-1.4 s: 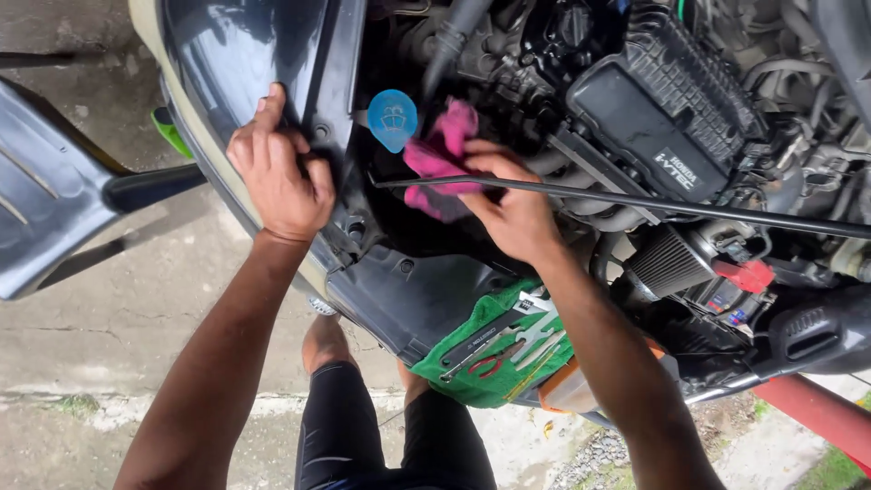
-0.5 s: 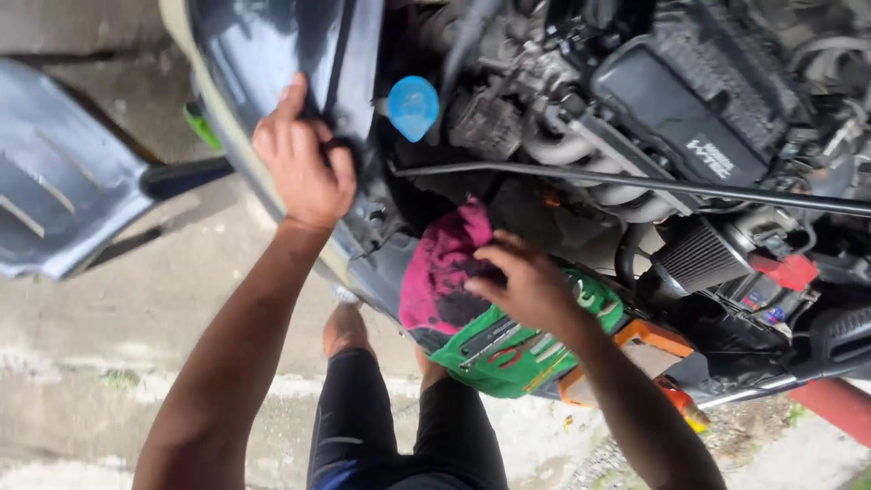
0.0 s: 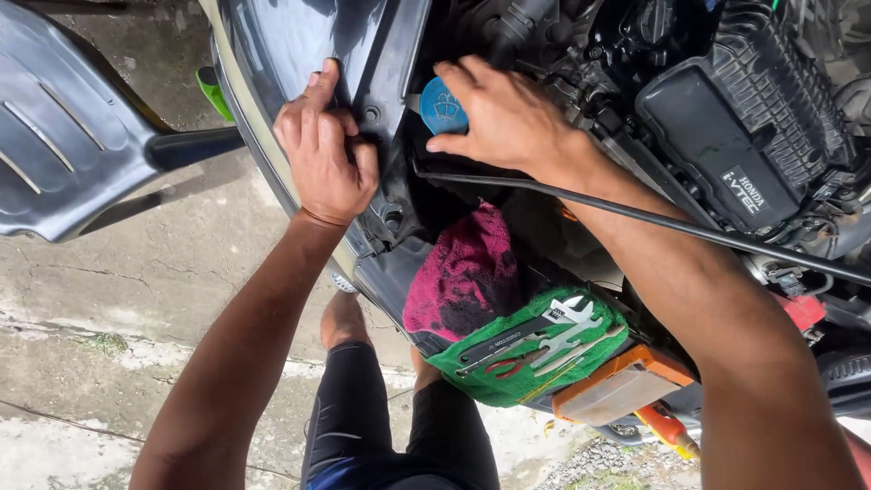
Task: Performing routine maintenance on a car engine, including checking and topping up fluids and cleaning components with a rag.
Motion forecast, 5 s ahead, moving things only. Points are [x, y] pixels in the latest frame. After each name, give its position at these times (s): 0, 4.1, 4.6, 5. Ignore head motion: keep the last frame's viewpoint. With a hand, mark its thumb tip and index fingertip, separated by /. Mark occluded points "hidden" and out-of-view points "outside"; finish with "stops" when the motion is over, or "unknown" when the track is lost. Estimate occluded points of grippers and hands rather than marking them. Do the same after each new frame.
left hand: [351, 144]/[350, 139] [361, 141]/[359, 136] [369, 144]/[363, 138] [369, 143]/[366, 137]

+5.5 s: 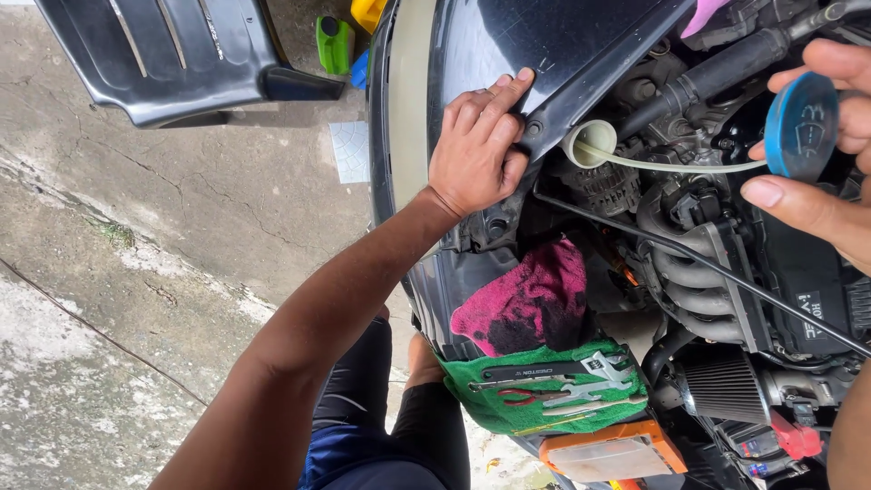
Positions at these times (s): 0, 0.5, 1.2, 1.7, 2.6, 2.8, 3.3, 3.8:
blue reservoir cap with dipstick: [802, 128] [665, 141] [590, 147] [591, 143] [574, 130] [567, 126] [578, 134] [585, 139]
left hand: [510, 147]/[510, 138] [514, 147]/[513, 137] [503, 149]/[507, 140] [508, 147]/[508, 140] [512, 142]/[514, 142] [512, 142]/[513, 141] [514, 141]/[514, 140] [447, 69]/[442, 43]
right hand: [754, 189]/[808, 53] [640, 182]/[655, 93] [567, 182]/[586, 110] [561, 164]/[598, 103] [553, 150]/[582, 96] [547, 146]/[579, 92] [555, 149]/[587, 100] [558, 146]/[592, 100]

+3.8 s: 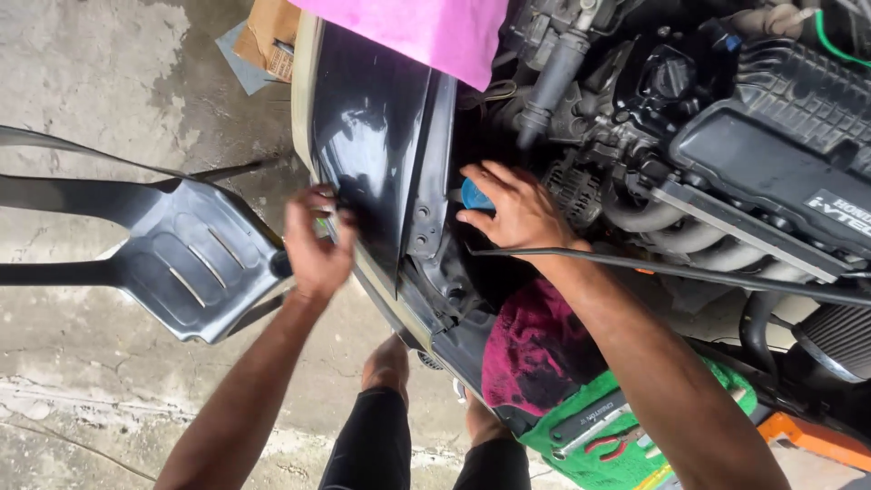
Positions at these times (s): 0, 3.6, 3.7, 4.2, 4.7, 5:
blue plastic bottle: hidden [327, 213] [317, 210] [251, 273] [341, 394] [325, 464]
black bottle cap: hidden hidden hidden [231, 251] [299, 344] [278, 399]
left hand: [342, 211]/[324, 200] [326, 227]/[323, 213] [318, 220]/[312, 209] [249, 264]/[222, 247] [336, 364]/[297, 328] [309, 421]/[254, 393]
right hand: [459, 212]/[462, 166] [470, 187]/[494, 209] [510, 197]/[506, 178] [513, 209]/[557, 156] [300, 467]/[337, 404] [340, 469]/[346, 425]

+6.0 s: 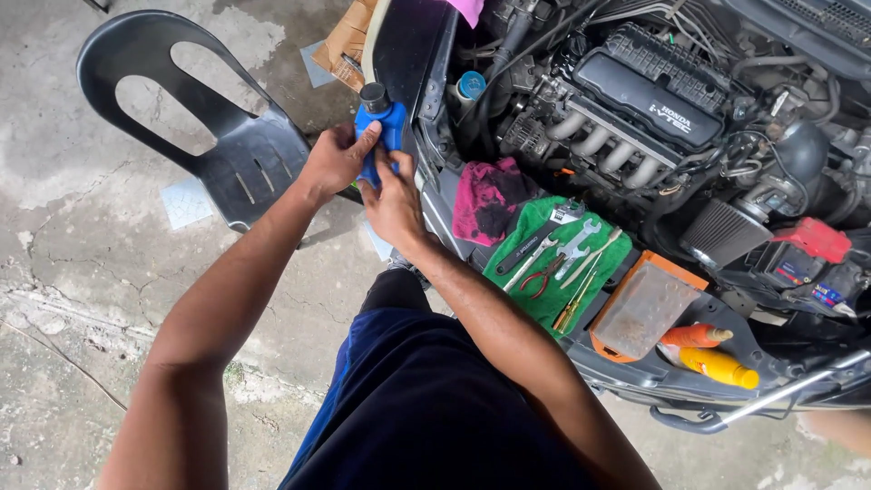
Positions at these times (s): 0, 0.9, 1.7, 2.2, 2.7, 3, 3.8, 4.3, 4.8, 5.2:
blue plastic bottle: [380, 139] [382, 184] [395, 173] [398, 172] [401, 174] [408, 169] [358, 147] [368, 128] [431, 183] [447, 143]
black bottle cap: [374, 97] [398, 112] [411, 115] [420, 124] [428, 127] [459, 122] [508, 256] [519, 277] [488, 246] [488, 198]
left hand: [380, 126]/[371, 147] [384, 148]/[370, 162] [396, 148]/[389, 144] [404, 156]/[398, 143] [405, 160]/[397, 155] [403, 166]/[400, 163] [363, 165]/[358, 151] [374, 148]/[362, 137] [430, 200]/[427, 182] [442, 181]/[442, 168]
right hand: [362, 183]/[376, 148] [383, 127]/[389, 92] [396, 140]/[417, 134] [425, 140]/[402, 125] [411, 147]/[412, 127] [459, 115]/[440, 105] [510, 243]/[502, 241] [523, 265]/[514, 263] [471, 238]/[475, 216] [457, 191]/[491, 153]

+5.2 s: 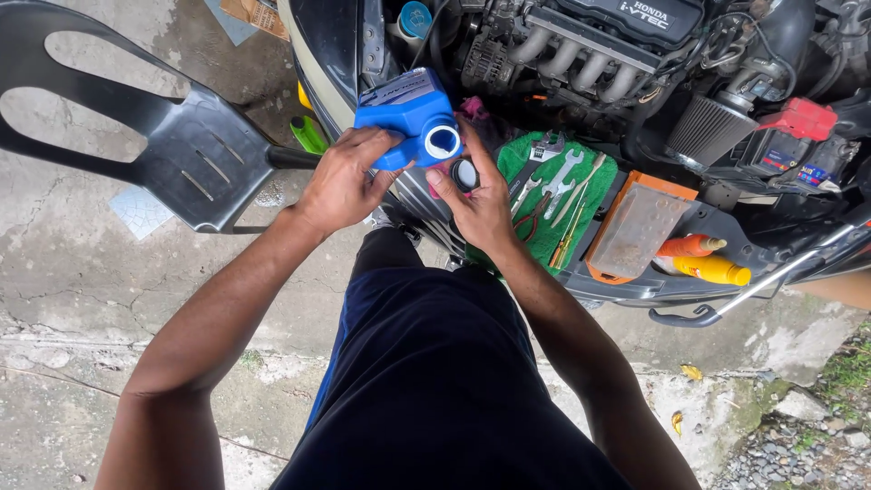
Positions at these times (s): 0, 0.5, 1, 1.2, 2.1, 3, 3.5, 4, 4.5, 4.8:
blue plastic bottle: [406, 120] [343, 53] [351, 21] outside [313, 27] [327, 48] [330, 34] [338, 21] [339, 10] [338, 3]
black bottle cap: [465, 173] [467, 116] [481, 100] [463, 38] [421, 14] [431, 22] [431, 16] [434, 14] [434, 11] [434, 7]
left hand: [411, 165]/[407, 149] [349, 70]/[336, 59] [377, 26]/[350, 14] [370, 4]/outside [378, 19]/[376, 9] [396, 42]/[386, 33] [400, 25]/[396, 27] [402, 26]/[405, 25] [403, 20]/[403, 18] [405, 19]/[403, 15]
right hand: [430, 173]/[458, 121] [463, 116]/[452, 96] [467, 100]/[468, 93] [445, 35]/[450, 24] [403, 35]/outside [415, 44]/[420, 10] [418, 35]/[422, 3] [413, 32]/[419, 5] [415, 26]/outside [411, 25]/outside

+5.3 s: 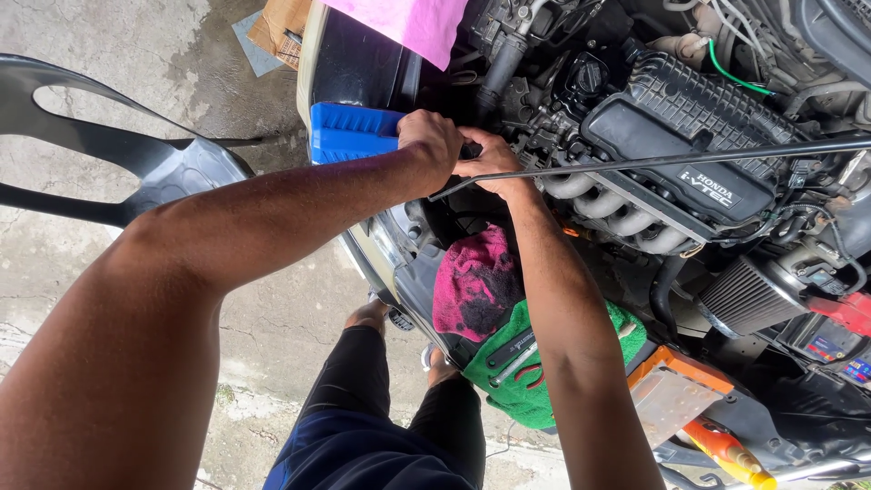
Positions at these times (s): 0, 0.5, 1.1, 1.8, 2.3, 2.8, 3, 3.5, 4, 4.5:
blue plastic bottle: [361, 133] [363, 140] [366, 136] [367, 137] [372, 134] [350, 144] [333, 153] [275, 210] [266, 224] [264, 225]
black bottle cap: [471, 150] [472, 149] [473, 149] [473, 149] [474, 150] [455, 147] [446, 150] stops
left hand: [431, 166]/[433, 157] [428, 168]/[436, 163] [431, 167]/[438, 166] [433, 168]/[438, 168] [428, 185]/[443, 156] [416, 164]/[429, 148] [388, 167]/[402, 145] [293, 181]/[284, 186] [278, 205]/[272, 202] [266, 220]/[261, 217]
right hand: [441, 164]/[451, 132] [444, 164]/[448, 134] [442, 165]/[446, 136] [442, 164]/[448, 136] [454, 170]/[449, 136] [426, 166]/[438, 132] [422, 173]/[437, 130] stops

